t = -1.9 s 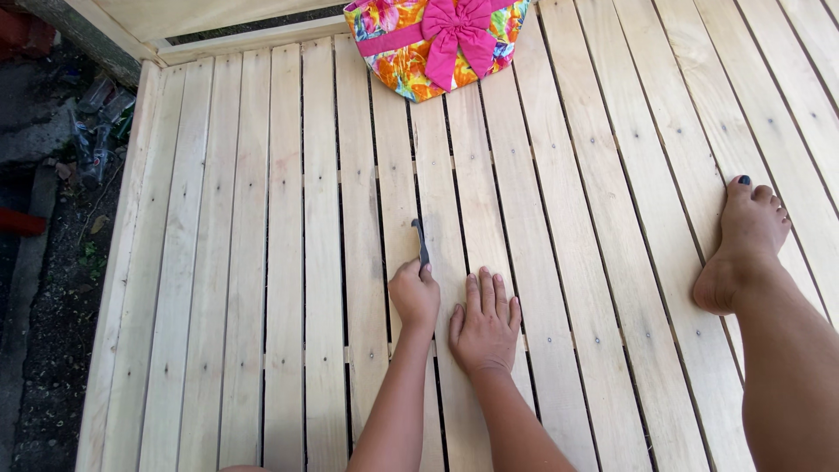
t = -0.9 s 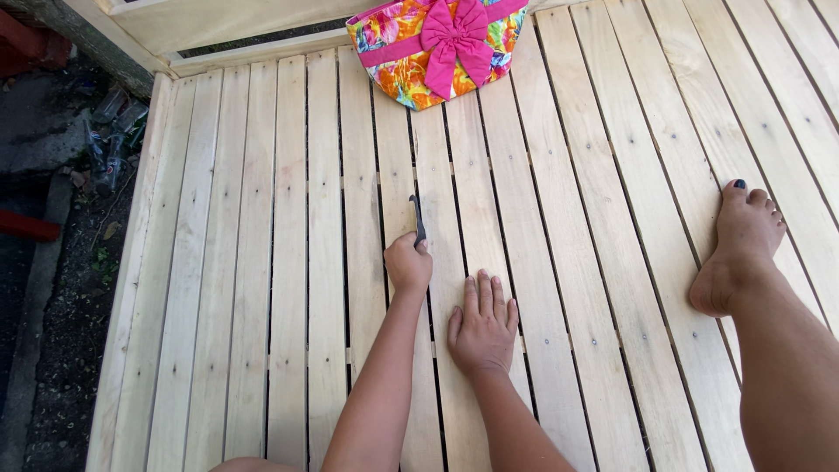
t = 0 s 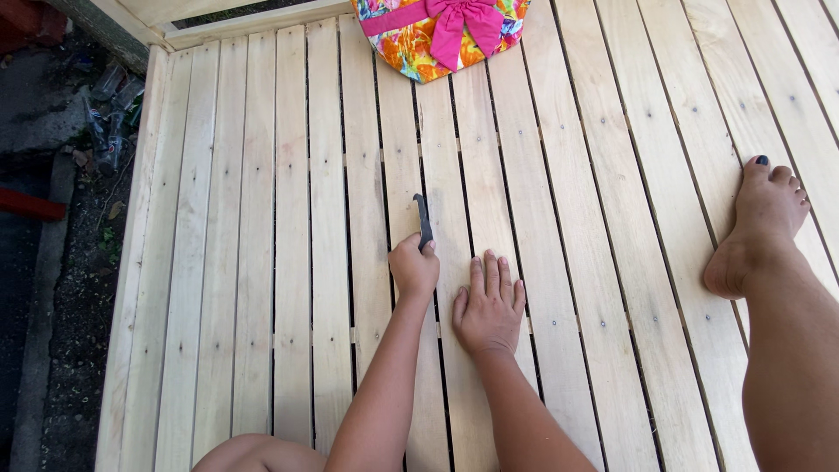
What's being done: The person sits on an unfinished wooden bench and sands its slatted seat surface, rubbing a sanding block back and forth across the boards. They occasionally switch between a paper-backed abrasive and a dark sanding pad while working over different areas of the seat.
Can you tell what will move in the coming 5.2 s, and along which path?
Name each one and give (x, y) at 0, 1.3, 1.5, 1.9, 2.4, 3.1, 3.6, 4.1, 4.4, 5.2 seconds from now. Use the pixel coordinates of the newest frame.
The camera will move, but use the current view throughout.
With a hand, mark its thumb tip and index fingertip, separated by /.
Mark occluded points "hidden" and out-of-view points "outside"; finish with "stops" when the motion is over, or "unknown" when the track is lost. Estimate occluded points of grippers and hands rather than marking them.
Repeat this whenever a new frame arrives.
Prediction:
sandpaper piece, black with tan backing: (423, 223) (435, 243) (430, 184) (423, 188) (452, 218) (489, 325) (460, 184) (476, 259) (490, 304) (564, 349)
left hand: (430, 240)/(427, 242) (444, 263)/(433, 235) (440, 198)/(429, 172) (434, 202)/(422, 175) (437, 217)/(452, 223) (371, 255)/(345, 229) (373, 272)/(351, 239) (368, 262)/(348, 230) (401, 254)/(376, 229) (467, 294)/(454, 258)
right hand: (465, 292)/(478, 259) (474, 283)/(488, 252) (475, 286)/(488, 255) (473, 281)/(487, 248) (472, 225)/(486, 220) (445, 321)/(448, 284) (419, 183)/(425, 152) (438, 263)/(436, 232) (453, 307)/(449, 279) (520, 345)/(520, 310)

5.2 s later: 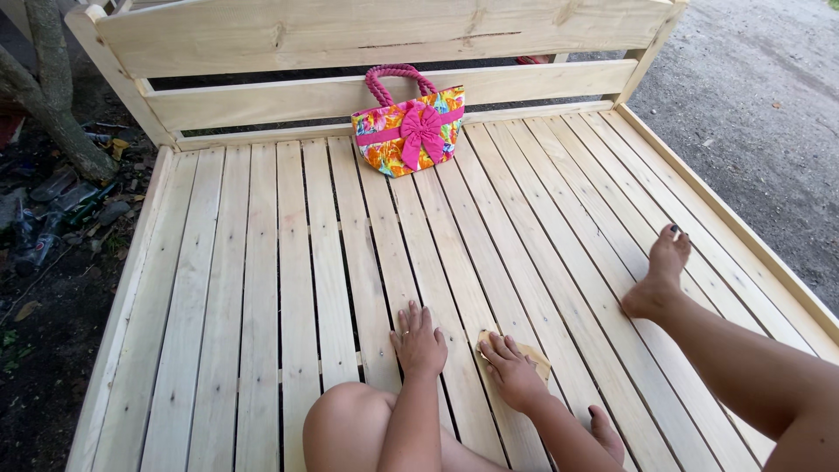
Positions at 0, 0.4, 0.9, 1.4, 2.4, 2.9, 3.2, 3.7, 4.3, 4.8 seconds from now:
sandpaper piece, black with tan backing: (515, 358) (502, 335) (499, 325) (524, 335) (533, 357) (489, 246) (502, 266) (539, 350) (529, 331) (510, 274)
right hand: (484, 361)/(478, 337) (473, 340)/(467, 313) (476, 324)/(471, 303) (494, 343)/(500, 313) (496, 361)/(499, 328) (458, 243)/(463, 222) (472, 266)/(475, 243) (504, 351)/(508, 321) (495, 331)/(498, 301) (480, 276)/(476, 255)

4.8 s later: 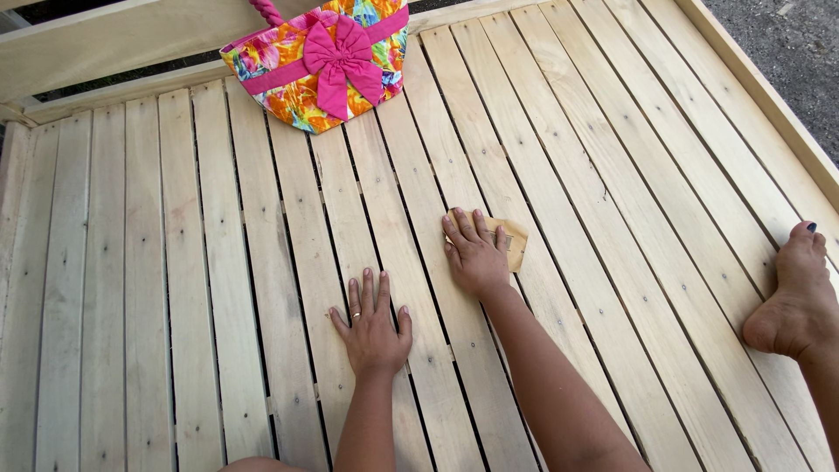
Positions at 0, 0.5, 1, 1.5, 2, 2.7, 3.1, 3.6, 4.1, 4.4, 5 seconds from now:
sandpaper piece, black with tan backing: (488, 240) (630, 270) (462, 262) (532, 295) (471, 235) (499, 324) (482, 280) (482, 277) (526, 235) (582, 239) (594, 248)
left hand: (403, 310)/(383, 273) (402, 307)/(383, 271) (404, 306)/(384, 269) (405, 305)/(385, 269) (406, 308)/(385, 271) (406, 303)/(386, 267) (406, 305)/(385, 269) (406, 301)/(387, 264) (419, 239)/(406, 211) (473, 218)/(463, 188) (496, 231)/(486, 202)
right hand: (448, 245)/(444, 215) (630, 277)/(648, 251) (450, 272)/(438, 240) (487, 301)/(490, 270) (433, 246)/(431, 217) (457, 339)/(455, 305) (442, 293)/(441, 262) (445, 288)/(442, 260) (533, 205)/(518, 213) (604, 193)/(577, 209) (624, 199)/(588, 215)

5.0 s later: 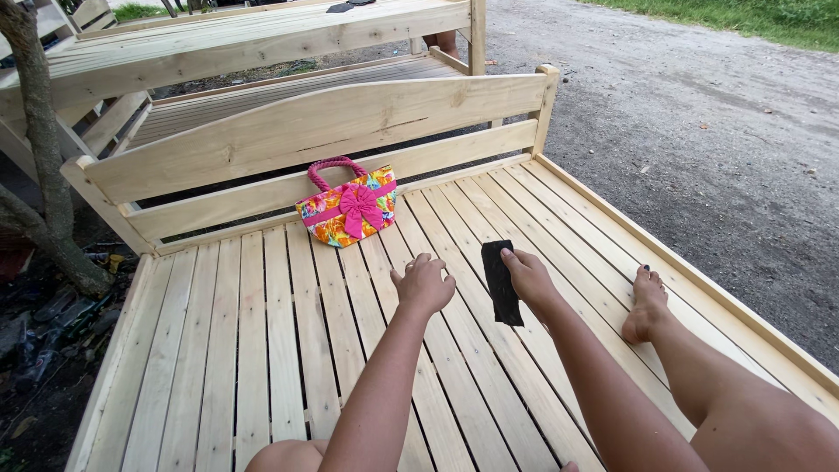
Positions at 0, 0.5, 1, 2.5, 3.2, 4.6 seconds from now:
sandpaper piece, black with tan backing: (502, 282) (503, 289) (500, 291) (490, 377) (457, 329) (485, 388)
left hand: (448, 280)/(442, 268) (442, 290)/(438, 277) (441, 299)/(435, 289) (392, 368)/(374, 345) (391, 387)/(374, 359) (395, 372)/(376, 349)
right hand: (506, 250)/(496, 266) (507, 258)/(498, 273) (504, 263)/(496, 279) (461, 390)/(459, 362) (427, 340)/(430, 315) (453, 402)/(451, 372)

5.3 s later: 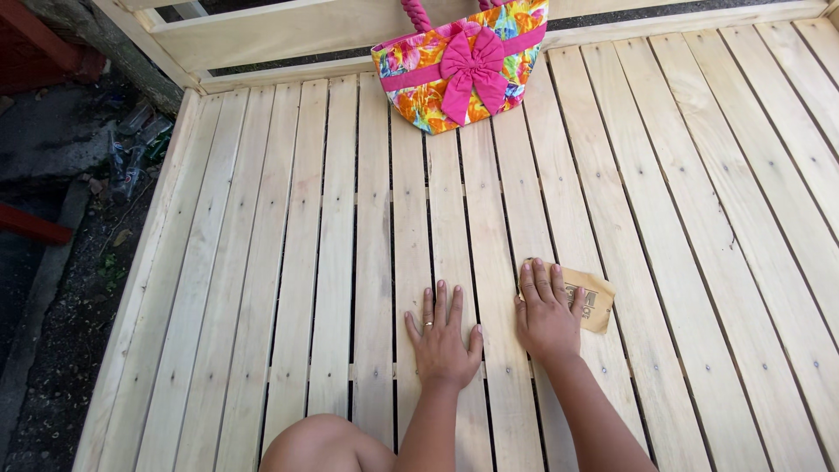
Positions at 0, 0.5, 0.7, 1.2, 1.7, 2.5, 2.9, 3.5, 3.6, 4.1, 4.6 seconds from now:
sandpaper piece, black with tan backing: (569, 295) (581, 370) (572, 336) (558, 279) (565, 308) (559, 306) (594, 353) (579, 282) (591, 331) (547, 269) (560, 420)
right hand: (520, 299)/(527, 265) (531, 372)/(536, 334) (526, 339)/(528, 303) (513, 279)/(517, 251) (521, 308)/(524, 277) (518, 304)/(520, 273) (547, 351)/(551, 313) (533, 279)/(540, 247) (545, 329)/(548, 293) (504, 270)/(505, 239) (511, 428)/(508, 385)

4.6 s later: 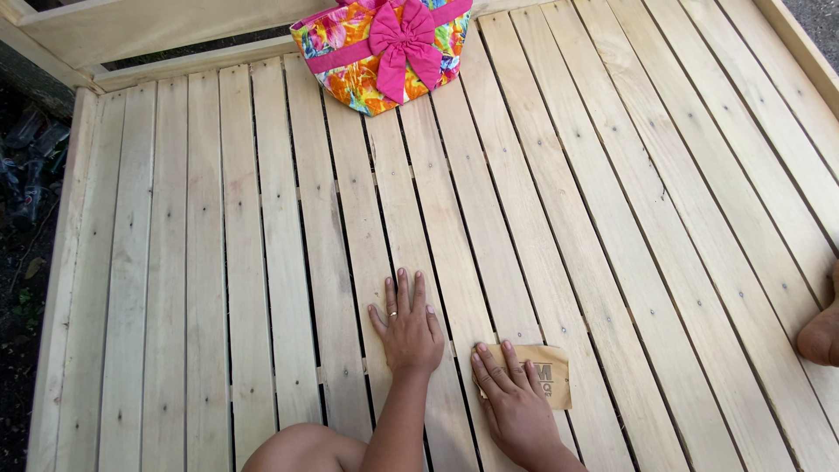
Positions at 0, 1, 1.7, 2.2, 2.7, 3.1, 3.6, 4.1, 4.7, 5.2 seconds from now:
sandpaper piece, black with tan backing: (524, 375) (526, 324) (578, 314) (512, 229) (507, 318) (508, 241) (521, 355) (491, 247) (477, 261) (476, 250)
left hand: (427, 310)/(417, 272) (454, 306)/(428, 264) (568, 278)/(577, 280) (513, 243)/(515, 205) (545, 352)/(541, 305) (544, 256)/(541, 225) (560, 385)/(556, 339) (532, 262)/(522, 230) (515, 279)/(510, 245) (515, 263)/(508, 231)
right hand: (481, 391)/(474, 352) (495, 325)/(485, 298) (636, 283)/(610, 285) (599, 279)/(599, 264) (578, 298)/(597, 274) (579, 303)/(600, 278) (582, 289)/(602, 264) (583, 296)/(599, 274) stops

